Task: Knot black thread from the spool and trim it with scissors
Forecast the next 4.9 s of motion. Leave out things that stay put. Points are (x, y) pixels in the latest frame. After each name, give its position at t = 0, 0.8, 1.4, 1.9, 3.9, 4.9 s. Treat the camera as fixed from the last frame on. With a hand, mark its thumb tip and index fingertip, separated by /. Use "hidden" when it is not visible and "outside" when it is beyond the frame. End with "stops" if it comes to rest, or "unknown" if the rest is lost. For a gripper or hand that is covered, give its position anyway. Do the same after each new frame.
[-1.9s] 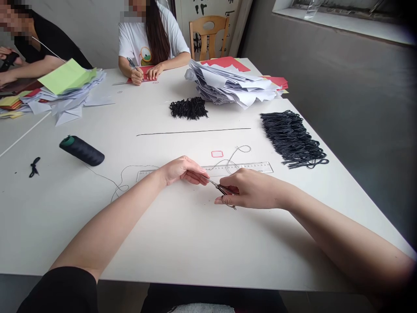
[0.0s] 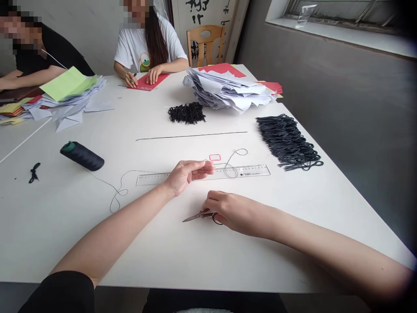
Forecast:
black thread strand: (212, 169) (212, 172) (211, 173) (209, 169) (188, 156) hidden
left hand: (206, 162)/(212, 165) (212, 168)/(220, 168) (212, 168)/(221, 170) (206, 164)/(216, 164) (168, 146)/(171, 148) unknown
right hand: (218, 216)/(212, 219) (211, 175)/(213, 184) (212, 174)/(212, 182) (212, 173)/(215, 179) (346, 206)/(334, 193) (273, 203)/(277, 180)

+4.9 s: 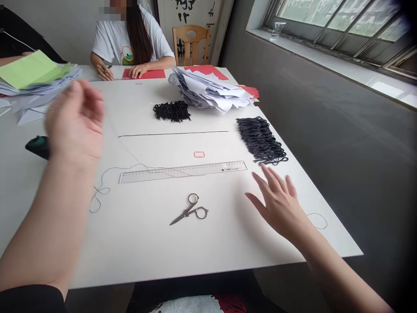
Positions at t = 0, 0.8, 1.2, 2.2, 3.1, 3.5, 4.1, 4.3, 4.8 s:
black thread strand: hidden (191, 161) (164, 167) (186, 163) (183, 161) (184, 160) (187, 166) (189, 164) (190, 164)
right hand: (247, 193)/(252, 174) (193, 160)/(192, 162) (187, 176)/(184, 177) (190, 169)/(189, 172) (188, 168)/(185, 163) (192, 160)/(189, 163) (191, 171)/(189, 174) (193, 164)/(194, 168) (193, 163)/(194, 167)

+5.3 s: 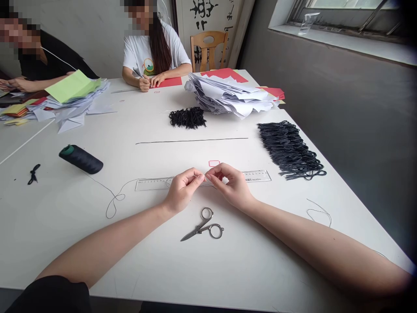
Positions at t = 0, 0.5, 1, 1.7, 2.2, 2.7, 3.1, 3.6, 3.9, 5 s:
left hand: (205, 174)/(203, 184) (202, 174)/(202, 183) (199, 173)/(199, 176) (206, 173)/(207, 177) (206, 178)/(205, 183) (208, 178)/(205, 184) (204, 176)/(205, 182) (207, 179)/(206, 187) (205, 175)/(204, 181) (204, 175)/(201, 180)
right hand: (208, 175)/(208, 179) (206, 176)/(205, 177) (211, 170)/(212, 173) (210, 169)/(204, 170) (207, 174)/(203, 178) (206, 174)/(206, 180) (207, 173)/(203, 178) (206, 175)/(208, 181) (209, 172)/(210, 179) (206, 173)/(200, 175)

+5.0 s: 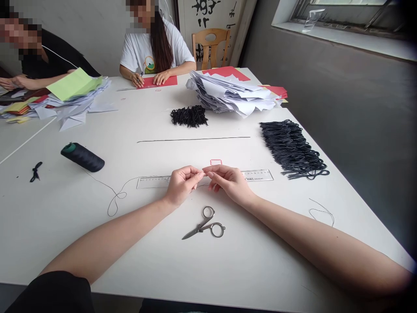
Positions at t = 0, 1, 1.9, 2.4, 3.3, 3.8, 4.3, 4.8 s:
black thread strand: (205, 173) (205, 175) (208, 170) (202, 166) (203, 170) (220, 155) (253, 151) (250, 159)
left hand: (205, 173)/(203, 179) (207, 176)/(203, 182) (204, 169)/(202, 175) (198, 165)/(195, 170) (199, 166)/(196, 170) (201, 169)/(198, 174) (205, 178)/(203, 182) (181, 192)/(188, 188)
right hand: (208, 172)/(202, 173) (206, 175)/(204, 179) (223, 154)/(226, 159) (229, 150)/(224, 148) (210, 174)/(207, 179) (251, 133)/(258, 141) (401, 72)/(409, 75) unknown

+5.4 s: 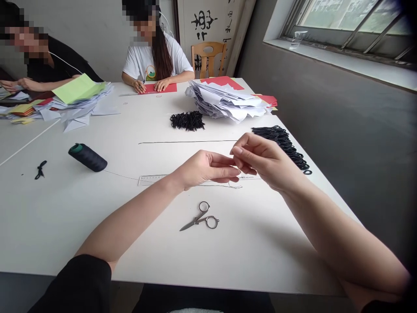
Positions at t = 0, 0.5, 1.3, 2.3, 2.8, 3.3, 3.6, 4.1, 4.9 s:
black thread strand: (233, 165) (222, 156) (219, 154) (194, 173) (186, 185) (188, 185) (190, 174) (204, 158) (201, 156)
left hand: (242, 170)/(244, 168) (204, 171)/(200, 174) (182, 171)/(179, 175) (182, 177)/(180, 179) (186, 186)/(186, 189) (185, 185)/(183, 188) (181, 176)/(179, 179) (179, 174)/(176, 177) (83, 168)/(18, 156)
right hand: (234, 148)/(239, 157) (266, 121)/(273, 125) (280, 118)/(284, 122) (209, 174)/(203, 170) (190, 187)/(186, 185) (196, 183)/(193, 187) (203, 171)/(203, 176) (230, 146)/(232, 149) (230, 144)/(232, 147)

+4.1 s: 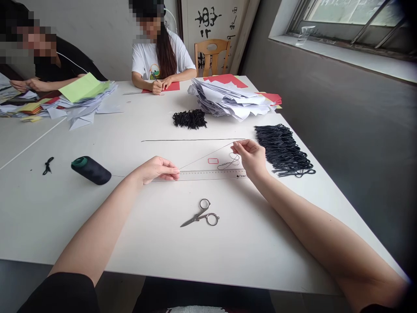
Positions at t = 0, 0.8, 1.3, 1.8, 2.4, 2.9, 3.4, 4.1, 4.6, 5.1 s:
spool of black thread: (91, 170) (91, 170) (57, 179) (31, 182) (83, 174) (84, 171) (86, 167) stops
black thread strand: (206, 156) (202, 154) (194, 142) (191, 145) (207, 164) (204, 162) (196, 165) (195, 177) (197, 164) (197, 164)
left hand: (181, 171)/(178, 174) (88, 164)/(29, 152) (44, 163)/(66, 172) (5, 178)/(36, 175) (89, 167)/(79, 160) unknown
right hand: (232, 144)/(234, 147) (232, 141)/(234, 145) (278, 115)/(280, 117) (285, 112)/(285, 118) (281, 112)/(281, 116) (259, 120)/(260, 124) (216, 166)/(214, 169) (212, 174)/(206, 171) (224, 159)/(223, 158) (221, 159)/(223, 161)

